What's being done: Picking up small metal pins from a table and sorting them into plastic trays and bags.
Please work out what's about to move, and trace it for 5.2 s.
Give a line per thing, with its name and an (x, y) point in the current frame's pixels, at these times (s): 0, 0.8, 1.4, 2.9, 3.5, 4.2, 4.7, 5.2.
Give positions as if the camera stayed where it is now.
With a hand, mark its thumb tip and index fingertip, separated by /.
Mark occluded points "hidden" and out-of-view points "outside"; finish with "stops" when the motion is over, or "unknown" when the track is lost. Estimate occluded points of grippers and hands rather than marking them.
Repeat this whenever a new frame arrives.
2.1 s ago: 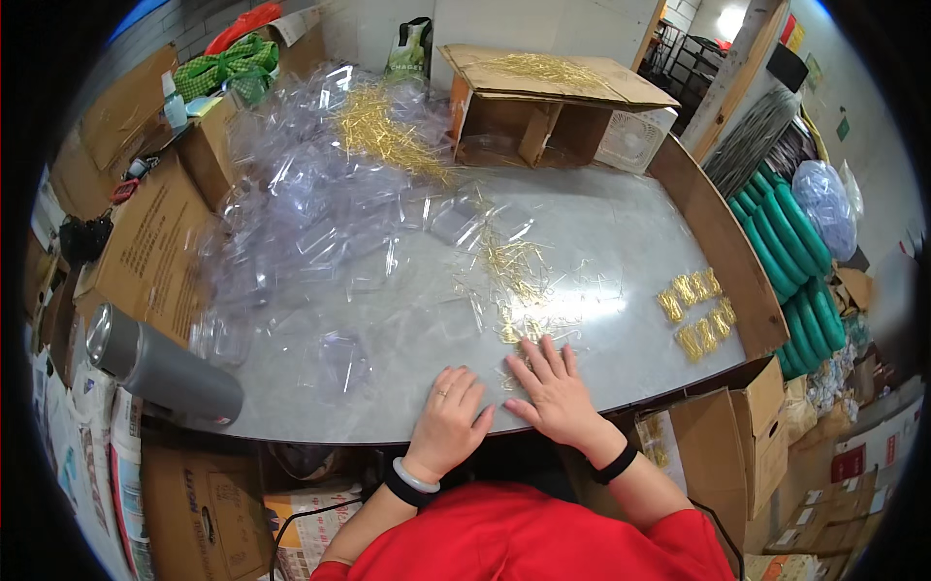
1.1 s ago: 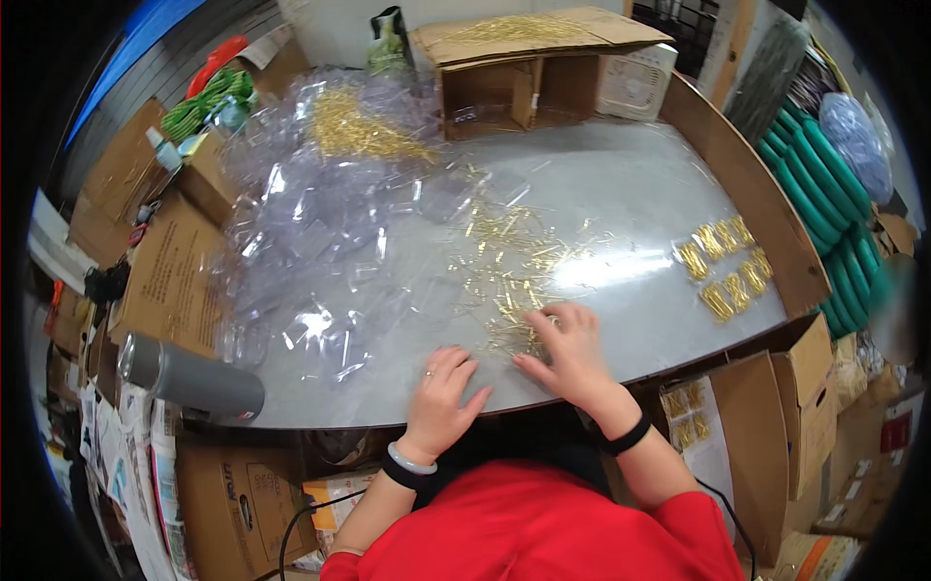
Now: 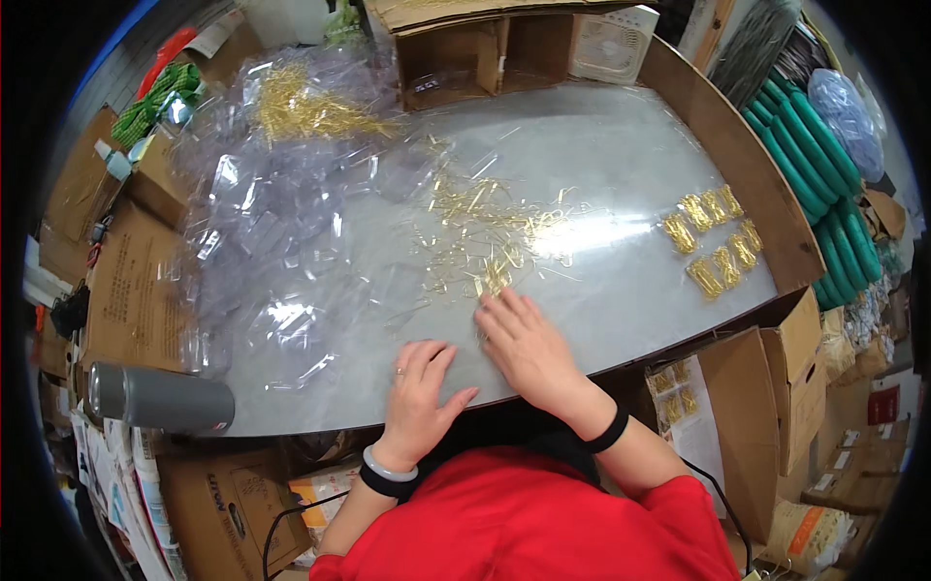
bunch of gold pins: (493, 286) (489, 311) (463, 336) (462, 364) (467, 363) (464, 362) (474, 361) (441, 366)
left hand: (470, 392)/(453, 349) (477, 391)/(456, 347) (480, 389)/(453, 339) (483, 389)/(469, 345) (485, 382)/(466, 334) (484, 386)/(467, 332) (472, 380)/(477, 346) (449, 387)/(416, 340)
right hand: (491, 344)/(482, 314) (503, 354)/(504, 313) (522, 356)/(511, 335) (494, 342)/(470, 314) (508, 336)/(499, 313) (505, 374)/(493, 350) (494, 352)/(491, 337) (473, 377)/(474, 334)

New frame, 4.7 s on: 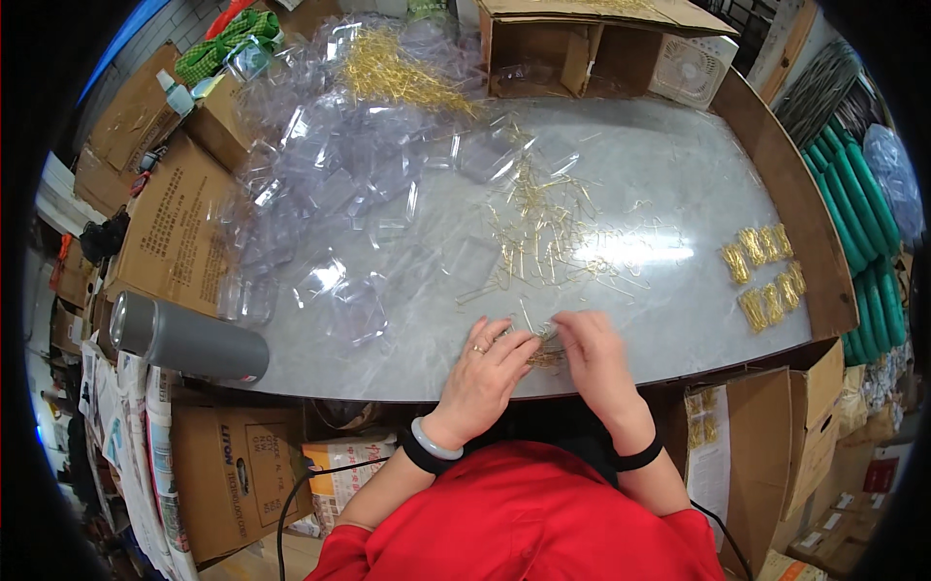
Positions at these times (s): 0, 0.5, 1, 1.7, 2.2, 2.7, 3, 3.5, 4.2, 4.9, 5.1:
bunch of gold pins: (544, 352) (511, 350) (517, 348) (505, 338) (486, 354) (525, 350) (524, 356) (516, 359) (533, 349) (519, 356) (508, 356)
left hand: (522, 371)/(534, 338) (498, 376)/(474, 323) (512, 377)/(494, 318) (486, 375)/(470, 330) (495, 369)/(480, 321) (514, 367)/(517, 327) (515, 373)/(517, 332) (493, 373)/(494, 349) (518, 379)/(518, 316) (513, 368)/(520, 323) (505, 369)/(507, 314)
right hand: (550, 347)/(550, 332) (526, 369)/(535, 325) (545, 367)/(553, 326) (537, 356)/(535, 333) (531, 366)/(496, 346) (522, 376)/(526, 320) (526, 380)/(529, 311) (526, 380)/(527, 342) (548, 375)/(549, 335) (530, 373)/(532, 319) (525, 373)/(521, 328)

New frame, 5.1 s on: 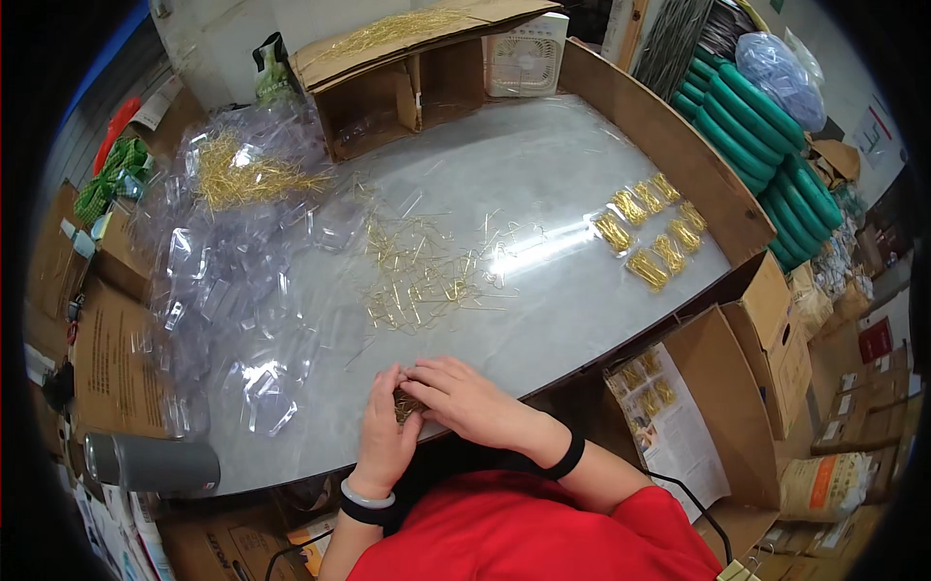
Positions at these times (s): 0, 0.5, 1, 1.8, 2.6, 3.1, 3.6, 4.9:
bunch of gold pins: (407, 402) (416, 391) (412, 393) (411, 391) (387, 386) (382, 384) (382, 388) (414, 395)
clear tray of gold pins: (647, 270) (647, 270) (642, 270) (648, 272) (679, 429) (627, 462) (641, 450) (641, 450)
clear tray of gold pins: (668, 253) (668, 253) (668, 253) (675, 258) (700, 410) (645, 448) (658, 437) (658, 437)
left hand: (413, 414)/(393, 366) (416, 410)/(400, 371) (405, 408)/(398, 376) (407, 408)/(398, 373) (384, 400)/(380, 367) (378, 398)/(372, 366) (381, 400)/(375, 368) (409, 412)/(404, 384)
right hand: (429, 413)/(406, 375) (634, 300)/(628, 293) (669, 271)/(664, 283) (668, 274)/(662, 282) (678, 434)/(674, 441) (617, 472)/(613, 478) (636, 462)/(635, 472) (689, 232)/(686, 240)

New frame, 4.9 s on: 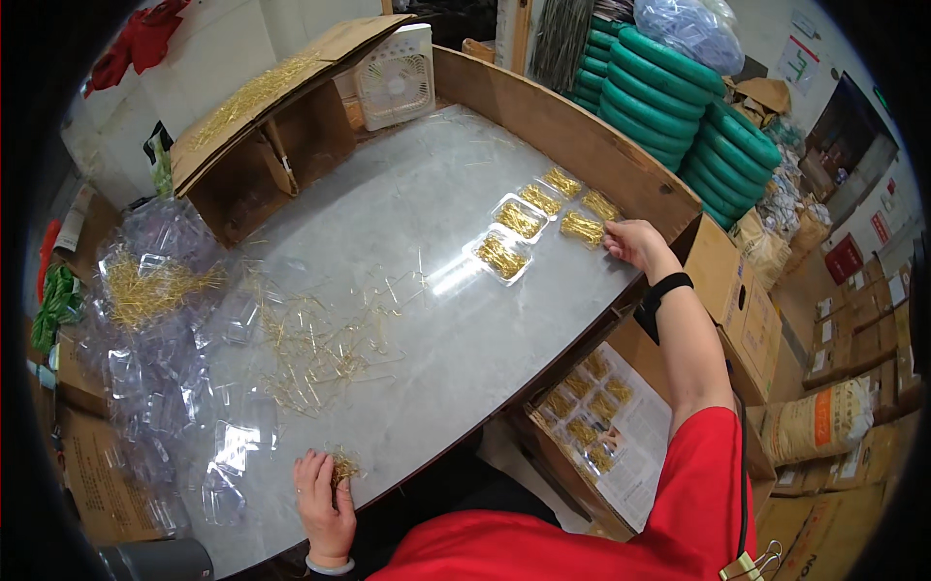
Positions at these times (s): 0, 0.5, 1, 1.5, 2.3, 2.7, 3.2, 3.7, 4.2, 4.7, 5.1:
bunch of gold pins: (342, 468) (333, 464) (319, 464) (314, 465) (339, 461) (344, 464) (347, 466) (335, 464) (316, 462) (304, 460) (307, 461)
clear tray of gold pins: (583, 228) (623, 278) (629, 435) (607, 438) (627, 432) stops
clear tray of gold pins: (599, 206) (639, 249) (646, 414) (626, 418) stops
clear tray of gold pins: (500, 257) (500, 257) (500, 257) (500, 257) (500, 257) (499, 253) (499, 245) (599, 332) (658, 443) (643, 448) (642, 451)
clear tray of gold pins: (519, 221) (519, 221) (519, 221) (519, 221) (519, 221) (519, 221) (522, 219) (614, 291) (675, 426) (656, 429) (654, 430)
left hand: (342, 484)/(329, 460) (330, 480)/(320, 455) (316, 475)/(306, 451) (310, 477)/(301, 451) (329, 480)/(317, 454) (344, 481)/(329, 457) (346, 483)/(332, 459) (334, 481)/(322, 454) (312, 476)/(302, 450) (303, 474)/(293, 448) unknown
right hand: (605, 222)/(604, 230) (649, 275)/(648, 279) (646, 432)/(645, 436) (625, 436)/(624, 443) (646, 326)/(640, 327) (530, 251)/(529, 260) (532, 239)/(527, 246) (632, 322)/(630, 330) (672, 445)/(672, 450) (656, 448)/(655, 452) (656, 449)/(654, 457)

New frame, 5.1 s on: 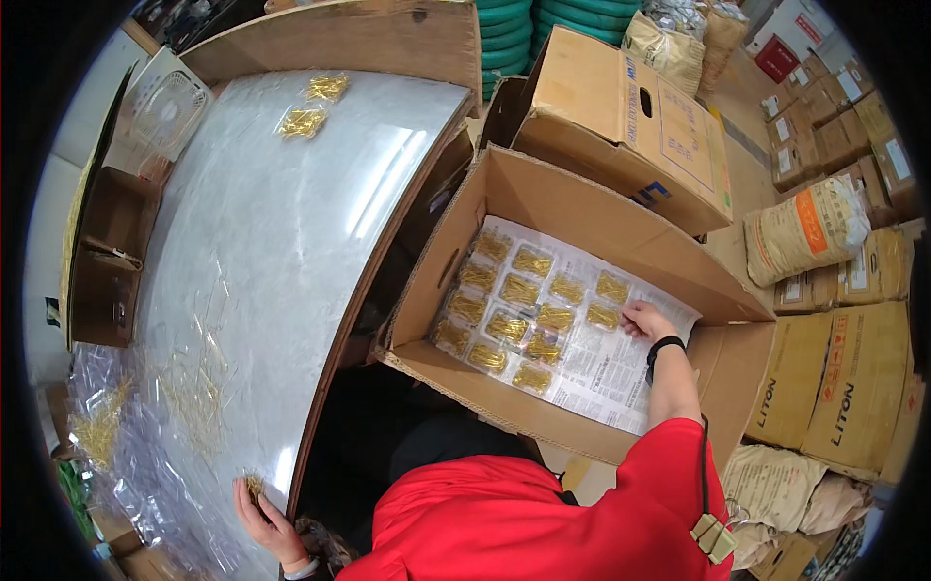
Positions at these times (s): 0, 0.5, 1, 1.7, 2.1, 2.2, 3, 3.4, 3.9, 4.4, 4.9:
clear tray of gold pins: (567, 289) (567, 289) (567, 289) (567, 289) (570, 288) (568, 288) (572, 288) (572, 288) (583, 274) hidden hidden
right hand: (622, 307)/(623, 317) (596, 277)/(596, 271) (611, 275)/(610, 270) (592, 280)/(582, 267) (590, 283)/(582, 268) (591, 279)/(589, 266) (596, 321)/(597, 324) (586, 274)/(587, 270) (599, 264)/(598, 262) (554, 249)/(557, 245) (561, 245)/(564, 242)

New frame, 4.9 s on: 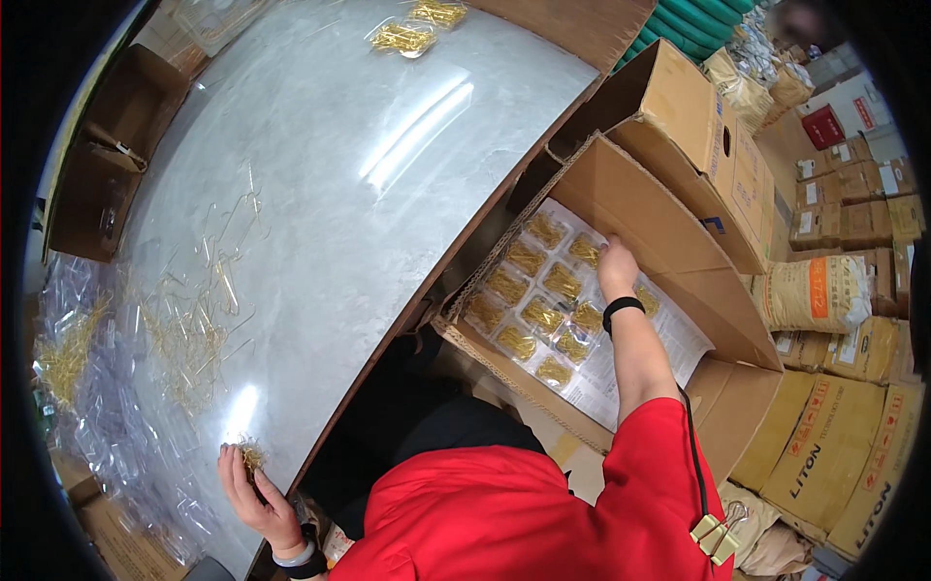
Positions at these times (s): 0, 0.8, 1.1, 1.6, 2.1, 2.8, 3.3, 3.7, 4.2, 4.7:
bunch of gold pins: (250, 458) hidden hidden (250, 454) (248, 453) (249, 453) (262, 448) (273, 446) stops
clear tray of gold pins: (588, 317) (588, 317) (588, 317) (588, 317) (588, 317) (594, 310) (596, 406) stops
clear tray of gold pins: hidden (622, 321) (622, 318) (623, 319) (627, 320) (629, 331) (631, 344) hidden hidden hidden
clear tray of gold pins: (402, 38) (402, 38) (402, 38) (402, 38) (402, 38) (402, 38) (402, 38) (402, 38) (403, 42) (439, 72)
clear tray of gold pins: (436, 12) (436, 12) (436, 12) (436, 12) (436, 12) (436, 12) (436, 12) (436, 12) (439, 13) (476, 38)
right hand: (604, 246)/(606, 243) (613, 316)/(615, 329) (621, 310)/(620, 314) (622, 310)/(626, 312) (627, 308)/(631, 307) (612, 301)/(613, 299) (587, 138)/(581, 140) (468, 34)/(474, 45) (466, 38)/(463, 45) (511, 63)/(507, 73)

